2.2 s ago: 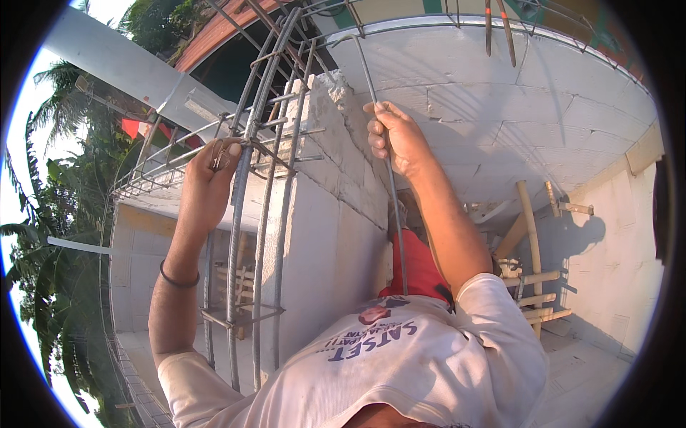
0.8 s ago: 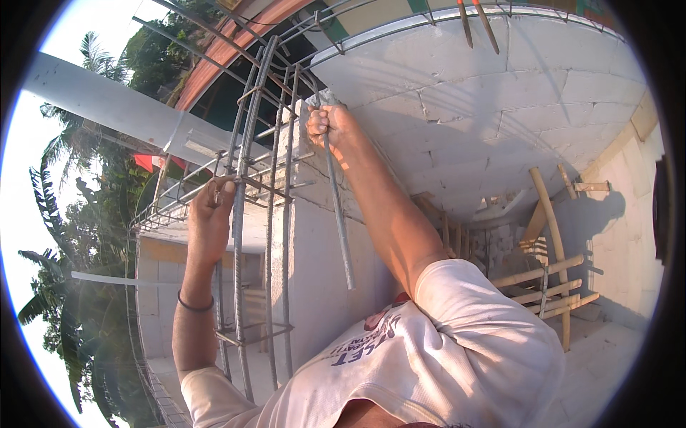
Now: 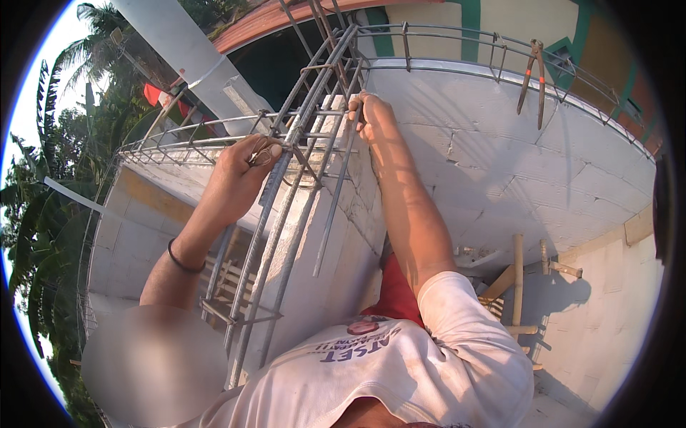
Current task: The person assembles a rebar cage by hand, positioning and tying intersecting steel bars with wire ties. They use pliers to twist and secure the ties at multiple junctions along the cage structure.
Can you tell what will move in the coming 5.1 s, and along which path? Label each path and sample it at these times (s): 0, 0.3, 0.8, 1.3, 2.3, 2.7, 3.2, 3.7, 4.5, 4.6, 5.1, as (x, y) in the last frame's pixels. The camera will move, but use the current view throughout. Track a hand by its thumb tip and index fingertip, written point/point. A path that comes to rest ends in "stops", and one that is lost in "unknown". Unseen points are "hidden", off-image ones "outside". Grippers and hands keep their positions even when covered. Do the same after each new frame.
hooked steel rebar rod: (345, 163) (347, 160) (361, 163) (352, 167) (347, 160) (340, 163) (339, 167) (356, 161) (359, 165) (363, 165) (376, 169)
bundle of tie wires: (259, 155) (266, 152) (267, 152) (262, 155) (253, 156) (250, 156) (256, 160) (272, 153) stops
right hand: (365, 92)/(354, 98) (361, 93)/(354, 105) (357, 96)/(357, 107) (357, 96)/(357, 103) (357, 91)/(358, 97) (354, 94)/(355, 101) (354, 95)/(355, 99) (358, 107)/(361, 104) (357, 98)/(355, 106) (361, 105)/(360, 108) (365, 113)/(369, 105)

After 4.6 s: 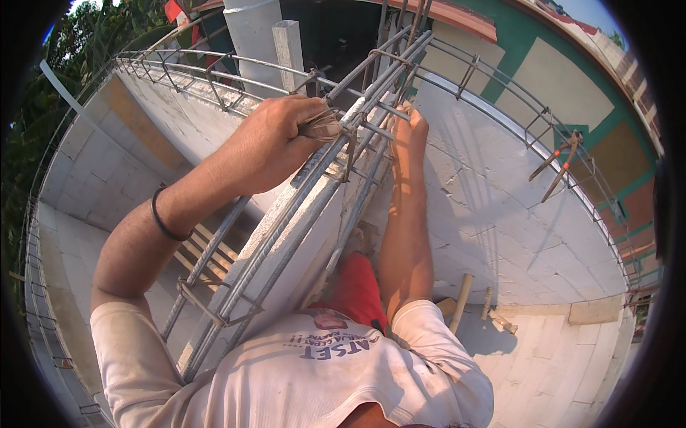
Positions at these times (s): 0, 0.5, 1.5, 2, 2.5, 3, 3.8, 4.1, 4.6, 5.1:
hooked steel rebar rod: (374, 166) (384, 174) (367, 170) (354, 157) (354, 159) (357, 160) (349, 156) (352, 159) (375, 187) (416, 235)
bundle of tie wires: (318, 124) (317, 124) (297, 125) (283, 120) (280, 120) (291, 127) (275, 121) (274, 115) (274, 120) (307, 118)
left hand: (332, 132)/(324, 126) (332, 132)/(325, 124) (324, 127)/(316, 125) (315, 119)/(308, 118) (310, 120)/(303, 122) (319, 124)/(314, 122) (312, 120)/(305, 121) (309, 119)/(302, 120) (307, 122)/(302, 122) (330, 126)/(320, 123)
right hand: (399, 108)/(394, 109) (399, 117)/(402, 110) (393, 116)/(387, 111) (393, 111)/(389, 105) (393, 110)/(389, 104) (392, 110)/(393, 104) (384, 119)/(386, 109) (385, 127)/(389, 116) (385, 162)/(385, 148) (420, 236)/(416, 221)

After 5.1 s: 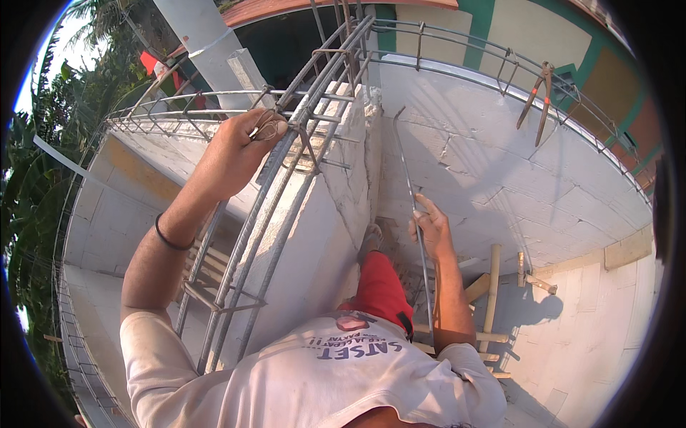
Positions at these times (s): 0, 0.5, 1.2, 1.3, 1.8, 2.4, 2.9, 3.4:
hooked steel rebar rod: (415, 212) (420, 215) (464, 182) (459, 178) (380, 142) (390, 142) (394, 138) (408, 143)
bundle of tie wires: (266, 128) (263, 124) (283, 146) (283, 151) (273, 151) (274, 151) (282, 155) (285, 158)
left hand: (285, 129)/(280, 129) (280, 124)/(278, 126) (279, 149)/(274, 139) (283, 151)/(276, 138) (277, 150)/(271, 141) (275, 151)/(273, 141) (278, 158)/(272, 141) (274, 160)/(275, 145)
right hand: (417, 212)/(412, 199) (421, 219)/(411, 214) (458, 204)/(444, 195) (456, 197)/(441, 190) (387, 102)/(377, 106) (394, 98)/(380, 96) (396, 97)/(382, 95) (406, 105)/(392, 103)

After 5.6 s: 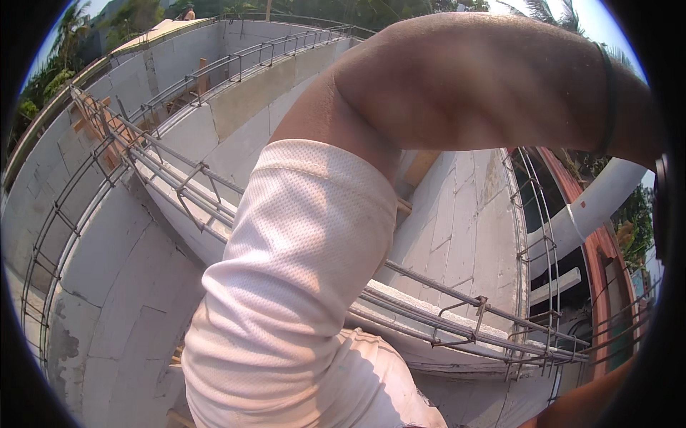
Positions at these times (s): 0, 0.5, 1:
left hand: (619, 209)/(609, 193) (434, 30)/(427, 19) (178, 110)/(172, 91)

